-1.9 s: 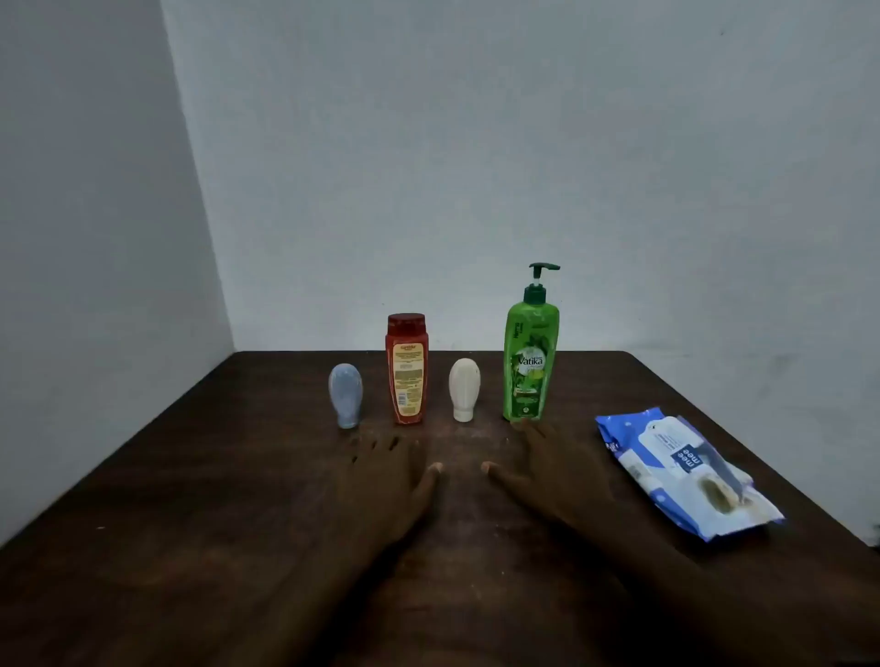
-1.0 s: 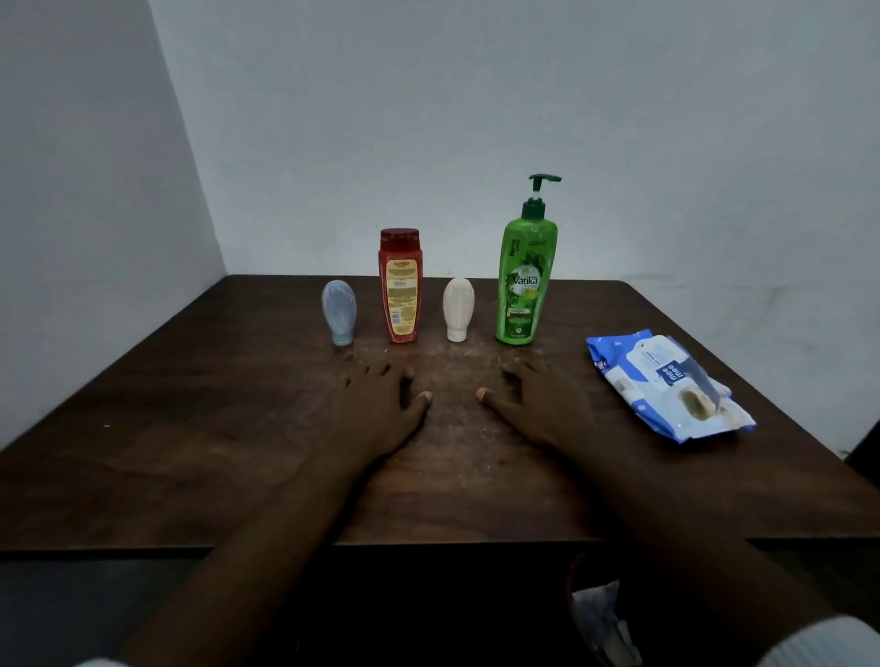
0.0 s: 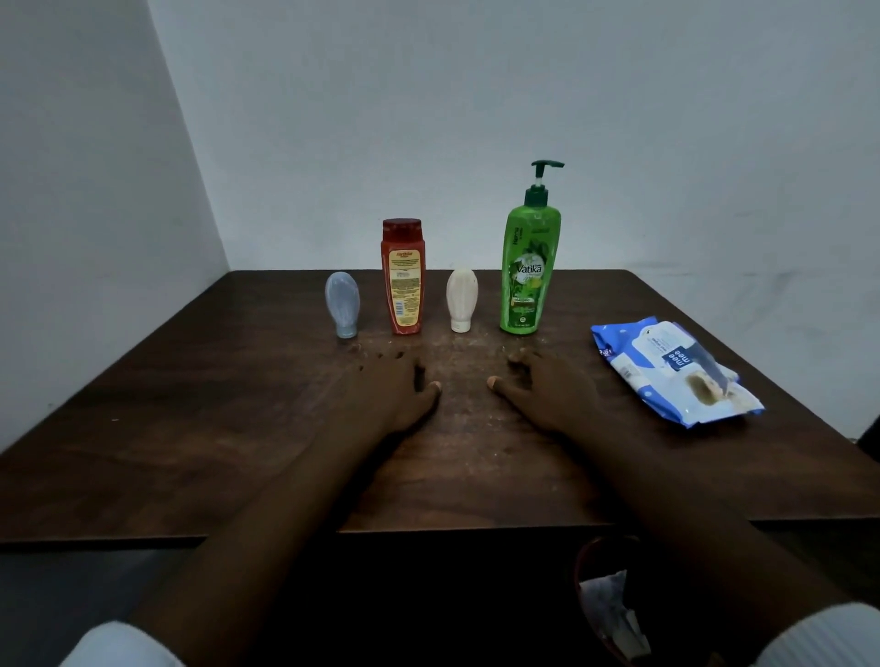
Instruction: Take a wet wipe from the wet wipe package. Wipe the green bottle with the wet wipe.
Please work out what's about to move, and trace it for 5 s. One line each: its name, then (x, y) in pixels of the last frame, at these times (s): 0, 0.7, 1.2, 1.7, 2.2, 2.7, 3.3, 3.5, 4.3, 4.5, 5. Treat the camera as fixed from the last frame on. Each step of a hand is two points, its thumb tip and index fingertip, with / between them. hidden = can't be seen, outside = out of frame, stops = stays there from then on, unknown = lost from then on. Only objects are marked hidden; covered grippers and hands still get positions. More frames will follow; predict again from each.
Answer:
white wet wipe: hidden hidden hidden hidden hidden hidden (697, 332) (711, 299) (513, 335) (499, 326) (498, 321)
left hand: (442, 383)/(421, 372) (546, 382)/(542, 367) (605, 381)/(609, 367) (640, 407)/(633, 364) (641, 405)/(634, 365) (640, 405)/(634, 369) (640, 406)/(634, 369) (640, 404)/(634, 368) (511, 341)/(504, 325) (501, 335)/(494, 327) (503, 308)/(507, 307)
right hand: (490, 377)/(511, 359) (590, 378)/(579, 361) (701, 352)/(701, 350) (689, 362)/(694, 355) (692, 361)/(683, 356) (696, 369)/(702, 370) (705, 315)/(698, 323) (726, 286)/(719, 288) (516, 322)/(511, 322) (506, 311)/(499, 313) (513, 311)/(503, 316)

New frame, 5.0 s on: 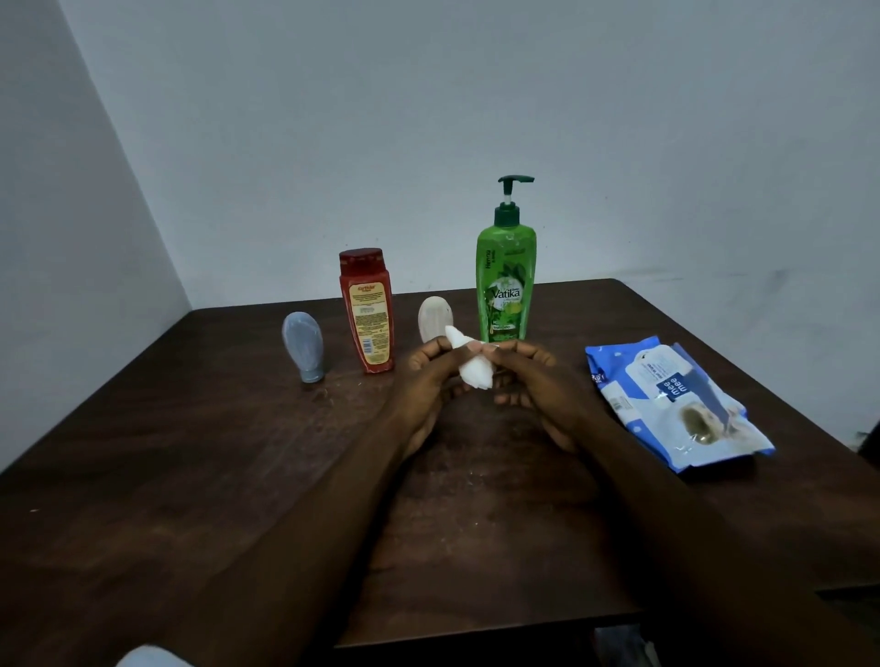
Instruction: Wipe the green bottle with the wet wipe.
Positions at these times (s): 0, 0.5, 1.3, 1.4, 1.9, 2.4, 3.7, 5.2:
green pump bottle: (505, 282) (505, 282) (505, 282) (505, 282) (507, 281) (491, 294) (427, 365) (440, 364)
white wet wipe: (472, 362) (491, 353) (517, 347) (519, 347) (517, 346) (540, 344) (435, 302) (429, 295)
left hand: (475, 347)/(480, 345) (487, 359)/(485, 354) (467, 301)/(463, 296) (471, 258)/(464, 251) (523, 225)/(513, 217) (492, 215)/(488, 217) (418, 265)/(420, 271) (410, 260)/(432, 248)
right hand: (486, 350)/(477, 355) (512, 335)/(500, 337) (516, 342)/(516, 329) (517, 341)/(518, 328) (518, 340)/(519, 328) (539, 336)/(532, 319) (441, 297)/(434, 277) (430, 287)/(424, 276)

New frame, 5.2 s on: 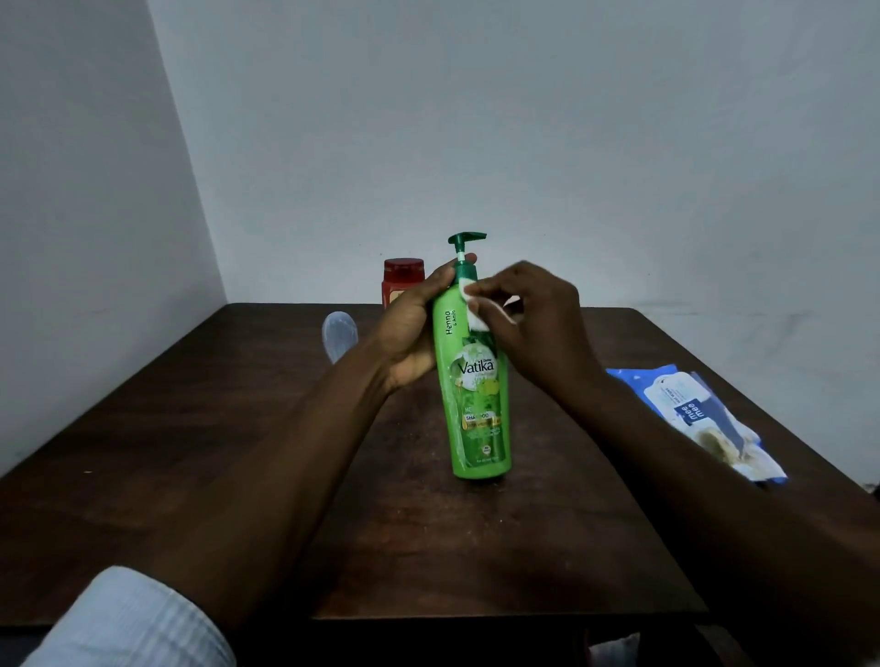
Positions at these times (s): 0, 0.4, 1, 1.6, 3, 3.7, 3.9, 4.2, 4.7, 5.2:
white wet wipe: (476, 307) (479, 290) (453, 370) (464, 470) (486, 440) (519, 461) (520, 463) (505, 470) (453, 422) (476, 298)
left hand: (457, 274)/(476, 265) (467, 273)/(482, 264) (477, 276)/(492, 266) (484, 275)/(498, 267) (467, 275)/(482, 270) (460, 275)/(479, 271) (457, 276)/(473, 273) (459, 275)/(475, 269) (468, 277)/(485, 267) (466, 280)/(485, 261)
right hand: (477, 299)/(472, 289) (482, 282)/(473, 274) (465, 380)/(455, 370) (484, 505)/(470, 486) (501, 453)/(487, 442) (528, 460)/(520, 453) (530, 455)/(520, 450) (515, 477)/(502, 468) (469, 429)/(457, 426) (488, 292)/(475, 283)

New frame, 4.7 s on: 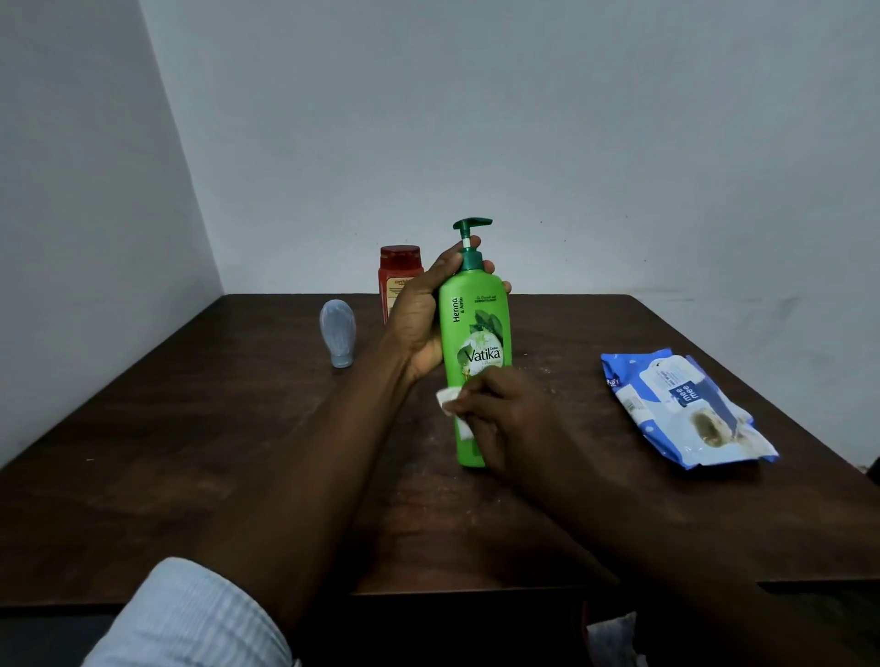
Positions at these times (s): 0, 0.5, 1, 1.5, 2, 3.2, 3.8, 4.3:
green pump bottle: (477, 358) (479, 362) (471, 362) (476, 361) (506, 361) (520, 355) (525, 354) (529, 386)
white wet wipe: (451, 404) (472, 281) (496, 417) (501, 428) (503, 287) (533, 413) (536, 282) (542, 321)
left hand: (464, 261)/(482, 251) (463, 264)/(482, 245) (448, 264)/(467, 249) (456, 265)/(474, 249) (497, 267)/(508, 243) (519, 234)/(541, 240) (520, 243)/(532, 242) (528, 276)/(527, 289)
right hand: (467, 411)/(455, 408) (485, 274)/(471, 266) (501, 415)/(488, 409) (507, 431)/(492, 420) (506, 271)/(497, 263) (533, 416)/(521, 401) (534, 264)/(529, 257) (546, 326)/(539, 317)

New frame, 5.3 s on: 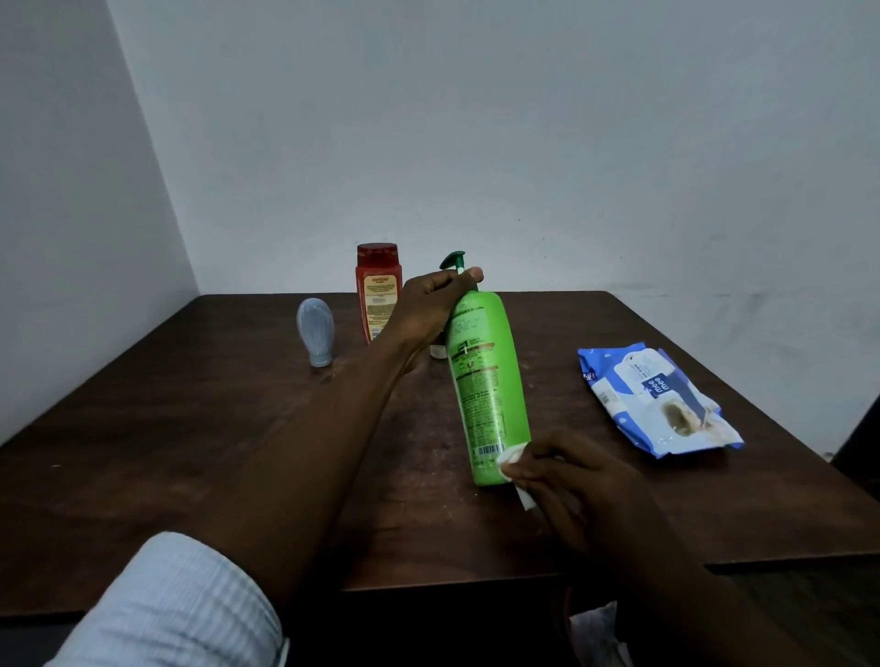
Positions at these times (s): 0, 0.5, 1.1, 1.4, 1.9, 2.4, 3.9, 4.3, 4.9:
white wet wipe: (516, 466) (508, 332) (486, 287) (453, 300) (463, 340) (487, 478) (506, 467) (528, 462) (551, 454)
left hand: (479, 270)/(481, 287) (487, 254)/(495, 263) (485, 262)/(487, 264) (488, 258)/(486, 267) (493, 275)/(490, 289) (485, 269)/(484, 284) (478, 273)/(478, 289) (470, 276)/(473, 287) (466, 274)/(472, 278)
right hand: (525, 489)/(512, 466) (507, 333)/(499, 322) (486, 292)/(482, 285) (465, 316)/(453, 307) (470, 355)/(463, 348) (503, 514)/(492, 509) (523, 494)/(509, 479) (538, 473)/(524, 455) (546, 458)/(544, 439)

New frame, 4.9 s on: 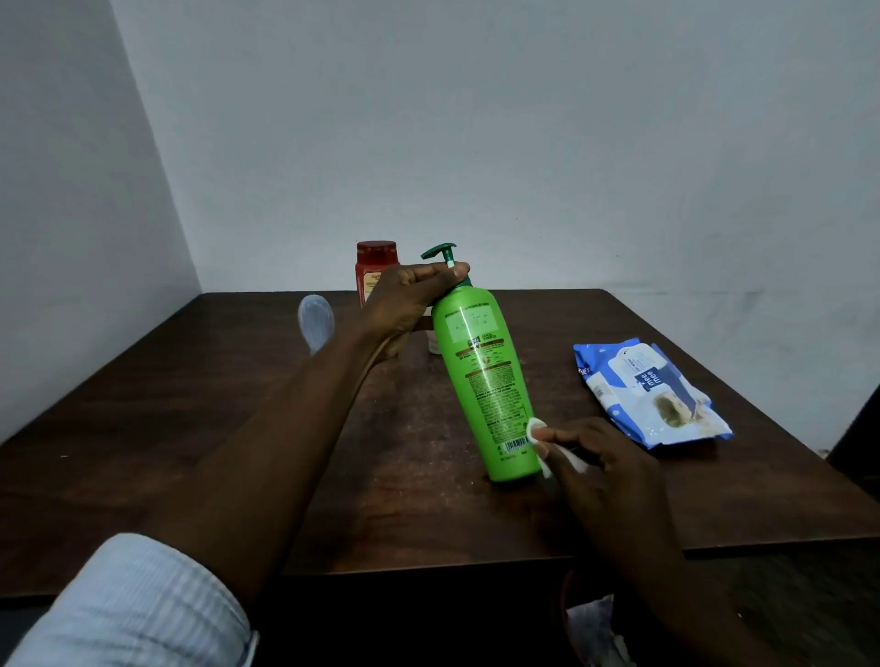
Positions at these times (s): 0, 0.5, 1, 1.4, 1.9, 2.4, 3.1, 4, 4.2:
green pump bottle: (485, 375) (488, 373) (498, 376) (495, 378) (490, 367) (489, 368) (467, 367) (456, 372) (453, 372)
white wet wipe: (543, 443) (495, 457) (482, 331) (495, 317) (520, 470) (509, 309) (489, 407) (467, 304) (464, 283)
left hand: (462, 271)/(468, 275) (469, 269)/(472, 275) (487, 257)/(490, 264) (479, 260)/(487, 259) (479, 251)/(488, 245) (466, 254)/(494, 247) (431, 259)/(464, 250) (454, 250)/(472, 246) (448, 251)/(468, 243)
right hand: (539, 447)/(536, 428) (502, 482)/(491, 468) (481, 339)/(476, 323) (494, 318)/(490, 306) (514, 477)/(507, 459) (511, 301)/(511, 289) (487, 413)/(488, 399) (464, 300)/(467, 290) (468, 278)/(468, 268)

